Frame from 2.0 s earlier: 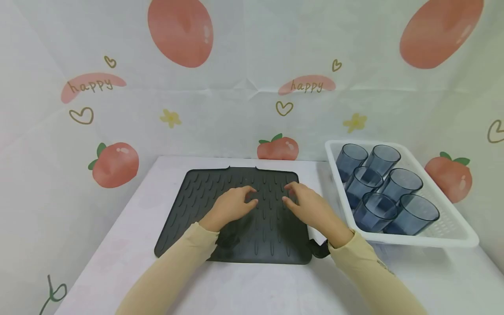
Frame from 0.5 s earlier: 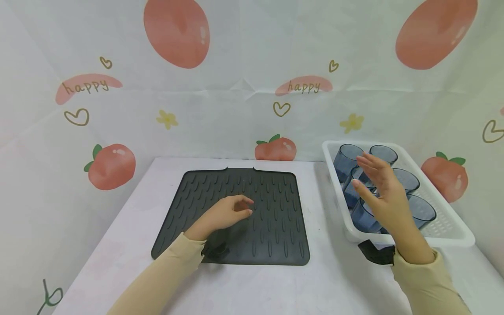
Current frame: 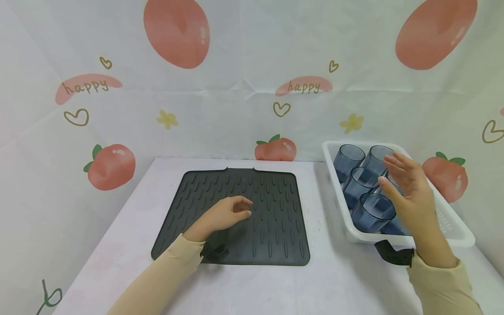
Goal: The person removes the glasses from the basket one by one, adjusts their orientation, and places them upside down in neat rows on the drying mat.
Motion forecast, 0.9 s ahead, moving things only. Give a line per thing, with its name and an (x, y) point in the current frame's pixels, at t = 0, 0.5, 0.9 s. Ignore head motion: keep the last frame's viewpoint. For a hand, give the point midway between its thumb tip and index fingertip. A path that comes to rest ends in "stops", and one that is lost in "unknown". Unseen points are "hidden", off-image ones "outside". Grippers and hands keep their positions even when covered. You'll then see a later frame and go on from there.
right hand: (387, 166) (417, 169) (428, 174)

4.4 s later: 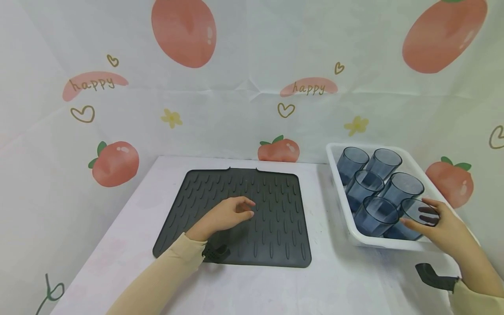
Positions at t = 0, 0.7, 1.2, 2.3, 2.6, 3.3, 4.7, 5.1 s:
blue translucent glass: (413, 220) (412, 219) (412, 219) (441, 203) (447, 198) (440, 183) (355, 192) (339, 200)
right hand: (416, 209) (416, 210) (416, 209) (452, 190) (462, 184) (455, 172) (370, 187) (352, 194)

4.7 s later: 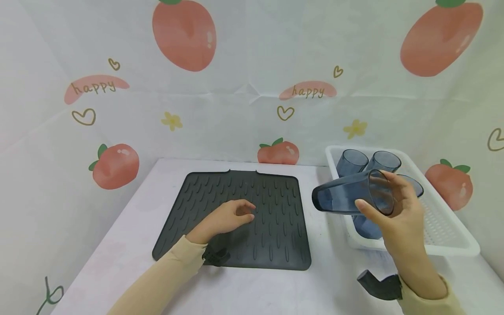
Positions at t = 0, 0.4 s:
blue translucent glass: (354, 193) (338, 202)
right hand: (369, 189) (351, 195)

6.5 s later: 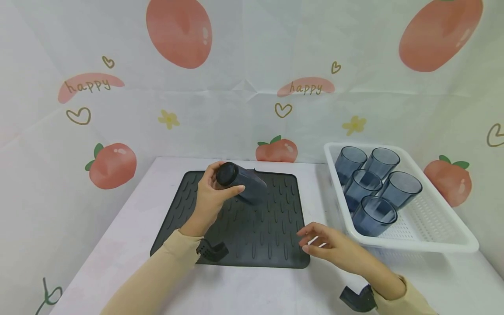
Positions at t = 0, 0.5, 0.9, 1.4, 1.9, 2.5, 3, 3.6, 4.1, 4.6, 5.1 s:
blue translucent glass: (242, 183) (226, 175) (215, 172) (204, 168) (200, 169) (201, 172) stops
left hand: (231, 176) (219, 165) (207, 160) (198, 157) (195, 157) (196, 160) (197, 162) stops

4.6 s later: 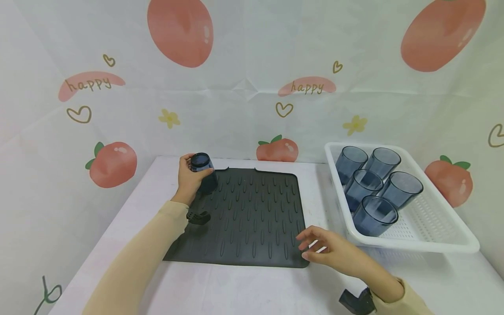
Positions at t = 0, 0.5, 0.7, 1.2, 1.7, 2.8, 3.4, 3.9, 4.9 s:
left hand: (199, 162) (199, 162) (199, 162) (199, 160) (198, 160) (197, 149) (233, 177) (259, 215) (272, 246)

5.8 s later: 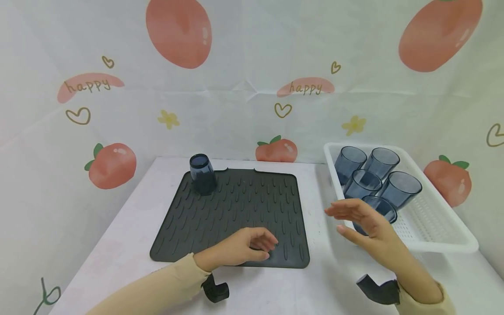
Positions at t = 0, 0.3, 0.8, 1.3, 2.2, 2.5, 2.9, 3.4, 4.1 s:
right hand: (334, 219) (358, 205) (385, 190) (384, 192) (375, 201) (374, 202) (373, 207) stops

